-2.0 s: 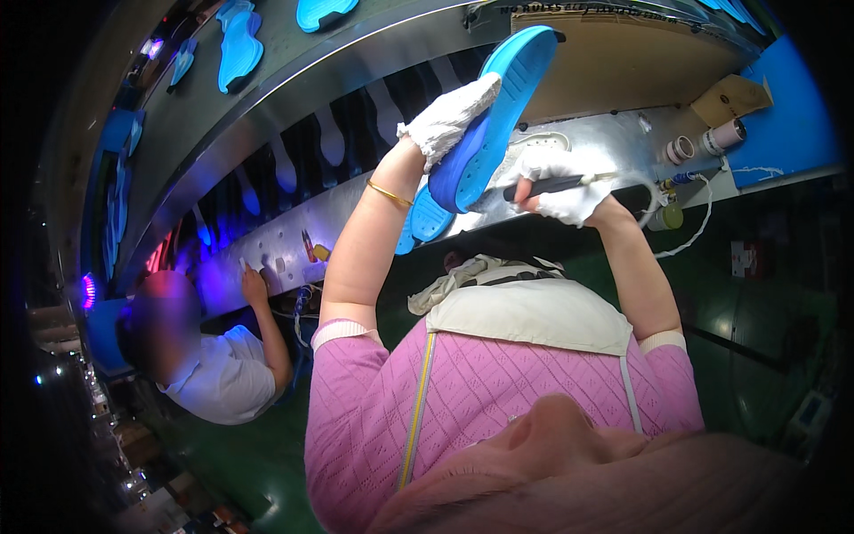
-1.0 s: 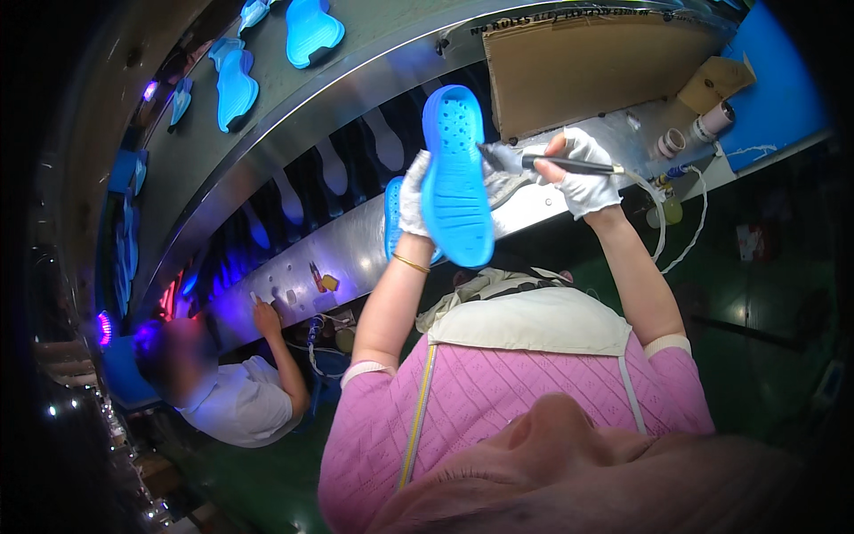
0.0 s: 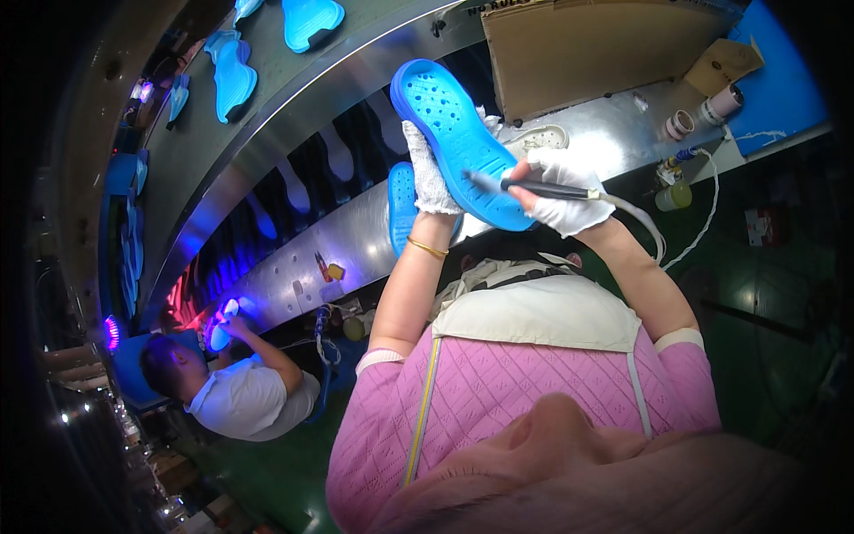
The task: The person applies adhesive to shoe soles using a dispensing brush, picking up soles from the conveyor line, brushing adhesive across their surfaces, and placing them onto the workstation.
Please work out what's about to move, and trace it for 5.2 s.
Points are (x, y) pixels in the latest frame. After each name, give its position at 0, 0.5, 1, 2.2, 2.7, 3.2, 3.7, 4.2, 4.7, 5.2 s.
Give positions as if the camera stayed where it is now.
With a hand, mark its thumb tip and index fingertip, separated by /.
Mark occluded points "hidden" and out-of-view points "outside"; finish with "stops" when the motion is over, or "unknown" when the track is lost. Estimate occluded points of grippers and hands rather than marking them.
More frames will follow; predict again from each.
adhesive dispensing brush with hose: (536, 187) (565, 152) (526, 208) (525, 190) (579, 166) (563, 164) (581, 116) (592, 89) (625, 106) (574, 121)
blue shoe sole: (460, 147) (483, 119) (466, 97) (501, 112) (516, 133) (504, 115) (514, 125) (497, 117) outside outside
blue shoe sole: hidden hidden hidden hidden hidden hidden hidden outside outside (306, 23)
left hand: (400, 125)/(462, 103) (410, 138)/(491, 110) (401, 127)/(474, 80) (444, 90)/(481, 102) (473, 99)/(503, 113) (454, 118)/(511, 103) (456, 122)/(516, 120) (450, 120)/(502, 116) outside (347, 29)/(343, 11)
right hand: (511, 209)/(511, 193) (541, 160)/(543, 149) (510, 204)/(514, 197) (513, 210)/(507, 199) (559, 187)/(560, 177) (535, 178)/(537, 166) (563, 115)/(564, 109) (572, 107)/(582, 102) (601, 112)/(615, 102) (560, 126)/(565, 100)

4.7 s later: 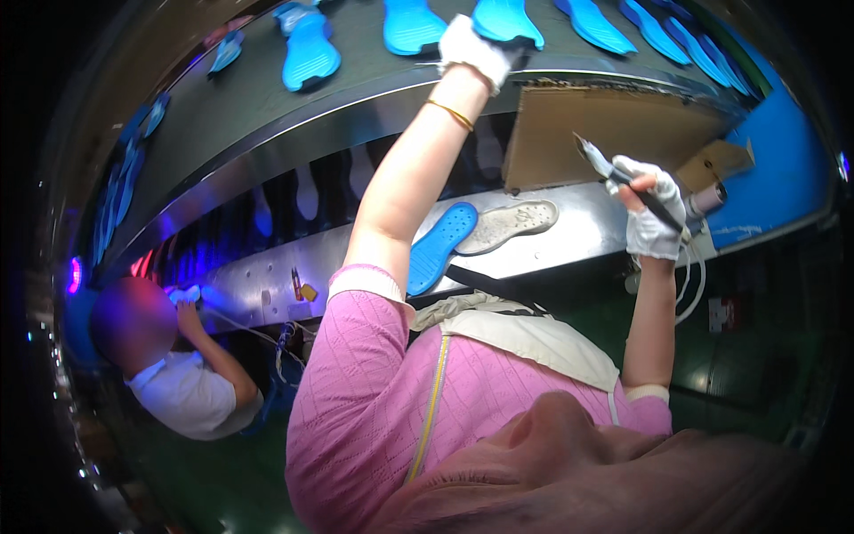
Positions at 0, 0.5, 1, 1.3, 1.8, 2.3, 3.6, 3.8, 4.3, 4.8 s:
adhesive dispensing brush with hose: (638, 191) (590, 197) (583, 192) (539, 194) (501, 221) (528, 247) (519, 242) (518, 246) (512, 253) (525, 218)
blue shoe sole: (507, 17) (424, 43) (441, 241) (469, 244) (465, 231) (462, 251) (405, 169) (425, 167) (478, 176) (470, 188)
left hand: (530, 46)/(523, 26) (446, 65)/(447, 48) (382, 116)/(437, 122) (413, 179)/(470, 175) (408, 169)/(471, 163) (427, 210)/(467, 201) (351, 210)/(446, 139) (372, 212)/(455, 143) (467, 152)/(484, 153) (474, 144)/(479, 155)
right hand: (619, 193)/(632, 187) (578, 199)/(587, 179) (578, 194)/(586, 180) (528, 197)/(538, 179) (492, 226)/(498, 216) (511, 255)/(518, 246) (514, 243)/(516, 234) (502, 260)/(504, 246) (503, 267)/(502, 257) (514, 240)/(515, 236)

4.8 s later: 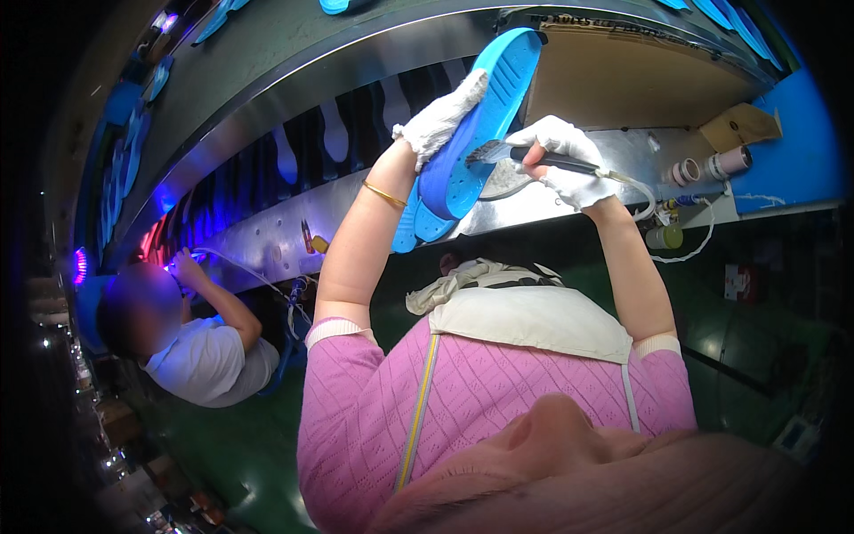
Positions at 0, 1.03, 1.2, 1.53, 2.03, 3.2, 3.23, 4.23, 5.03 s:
adhesive dispensing brush with hose: (540, 156) (565, 165) (560, 155) (541, 191) (558, 187) (559, 183) (560, 181) (568, 173) (610, 153)
blue shoe sole: (479, 124) (513, 168) (509, 163) (491, 147) (488, 145) (493, 81) (493, 81) (549, 133) (560, 139)
left hand: (482, 76)/(489, 90) (468, 129)/(521, 129) (460, 120)/(515, 124) (433, 110)/(496, 101) (418, 108)/(497, 102) (425, 91)/(500, 66) (424, 90)/(500, 66) (521, 92)/(533, 107) (521, 100)/(561, 126)
right hand: (529, 180)/(529, 176) (543, 161)/(553, 148) (542, 159)/(550, 144) (524, 194)/(529, 179) (538, 186)/(537, 183) (538, 193)/(542, 186) (542, 188)/(547, 182) (550, 199)/(554, 187) (592, 161)/(596, 152)

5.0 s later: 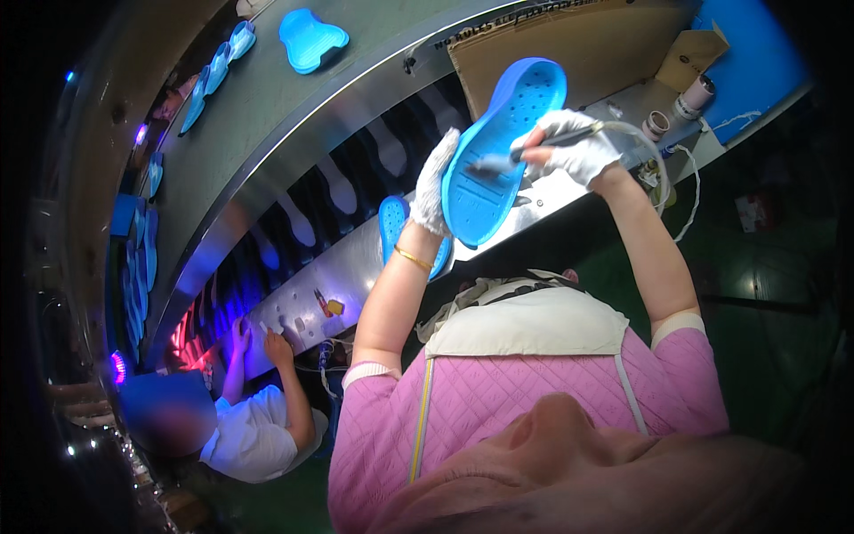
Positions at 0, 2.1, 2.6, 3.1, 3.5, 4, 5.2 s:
adhesive dispensing brush with hose: (544, 146) (539, 151) (531, 146) (449, 140) (448, 198) (504, 214) (461, 215)
blue shoe sole: hidden (310, 47) (384, 249) (441, 213) (440, 212) (442, 224) (341, 167)
left hand: (450, 130)/(498, 137) (337, 73)/(321, 60) (286, 152)/(330, 152) (360, 188)/(419, 151) (364, 185)/(418, 157) (386, 211)/(434, 186) (298, 222)/(350, 128)
right hand: (530, 160)/(531, 150) (528, 159)/(534, 145) (515, 148)/(522, 132) (435, 152)/(441, 138) (441, 202)/(440, 190) (480, 227)/(483, 216) (455, 220)/(459, 212)

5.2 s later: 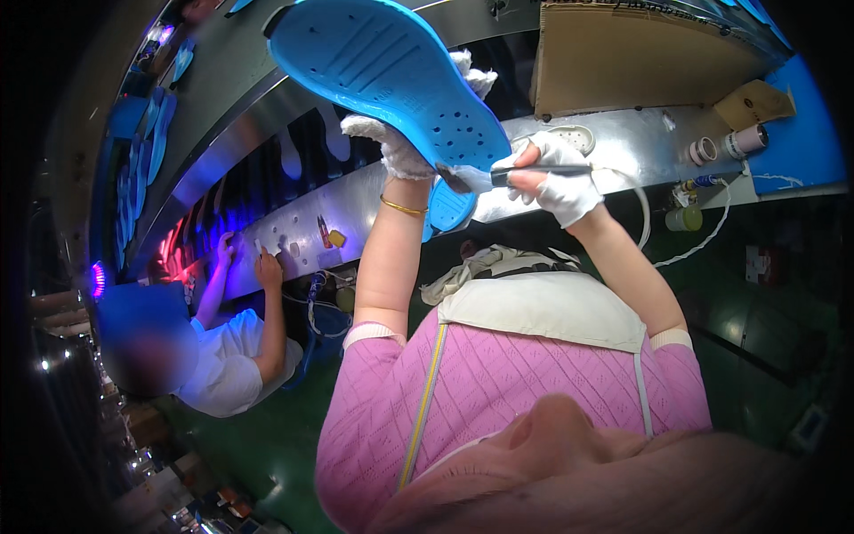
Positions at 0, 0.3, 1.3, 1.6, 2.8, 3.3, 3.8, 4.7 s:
adhesive dispensing brush with hose: (523, 172) (528, 165) (544, 150) (556, 130) (565, 150) (566, 164) (608, 148) (560, 185)
blue shoe sole: (407, 87) (418, 80) (480, 97) (482, 102) (525, 147) (504, 126) (535, 100) (496, 59)
left hand: (342, 134)/(428, 49) (345, 120)/(448, 46) (475, 51)/(488, 68) (472, 52)/(490, 66) (475, 106)/(535, 107) (447, 89)/(510, 87) (468, 97)/(547, 90) (424, 79)/(512, 49)
right hand: (517, 176)/(521, 169) (517, 178)/(523, 163) (527, 173)/(532, 165) (539, 157)/(545, 152) (550, 148)/(558, 141) (537, 175)/(540, 162) (581, 149)/(587, 138) (547, 187)/(550, 179)

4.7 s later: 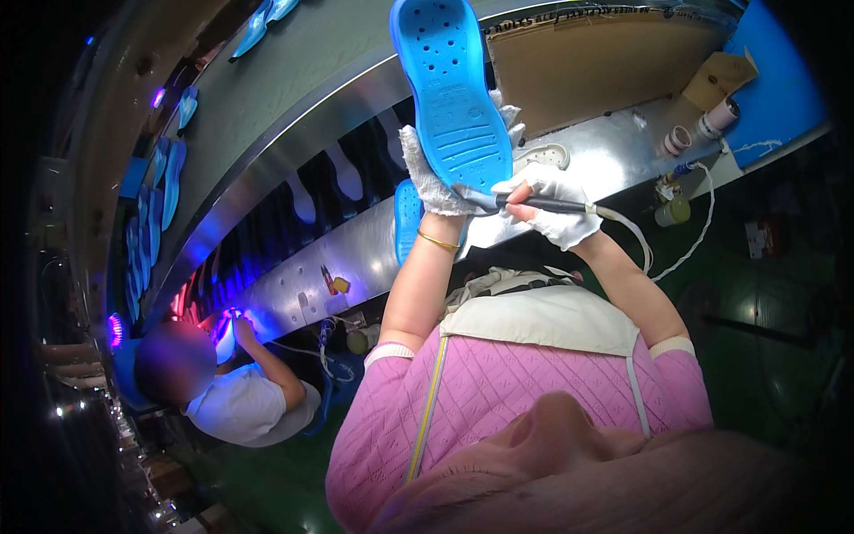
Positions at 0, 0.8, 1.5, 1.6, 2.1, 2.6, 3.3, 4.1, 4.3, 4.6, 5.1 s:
adhesive dispensing brush with hose: (528, 202) (538, 186) (530, 186) (522, 192) (542, 180) (587, 165) (518, 213) (543, 174) (583, 99) (559, 129) (560, 134)
blue shoe sole: (454, 100) (471, 102) (485, 102) (491, 107) (520, 141) (517, 133) (492, 130) (486, 146) (492, 145) (472, 128) (295, 37)
left hand: (396, 129)/(467, 88) (404, 113)/(486, 91) (416, 95)/(494, 91) (435, 91)/(498, 98) (487, 108)/(506, 124) (464, 106)/(512, 119) (443, 136)/(504, 123) (435, 153)/(486, 150) (443, 154)/(496, 151) (426, 137)/(473, 131) (262, 70)/(301, 25)
right hand: (517, 205)/(518, 198) (523, 192)/(523, 184) (520, 200)/(521, 194) (514, 206)/(512, 201) (530, 201)/(529, 196) (567, 179)/(567, 170) (503, 219)/(505, 207) (531, 185)/(534, 169) (565, 113)/(564, 104) (548, 138)/(541, 135) (538, 143)/(543, 134)

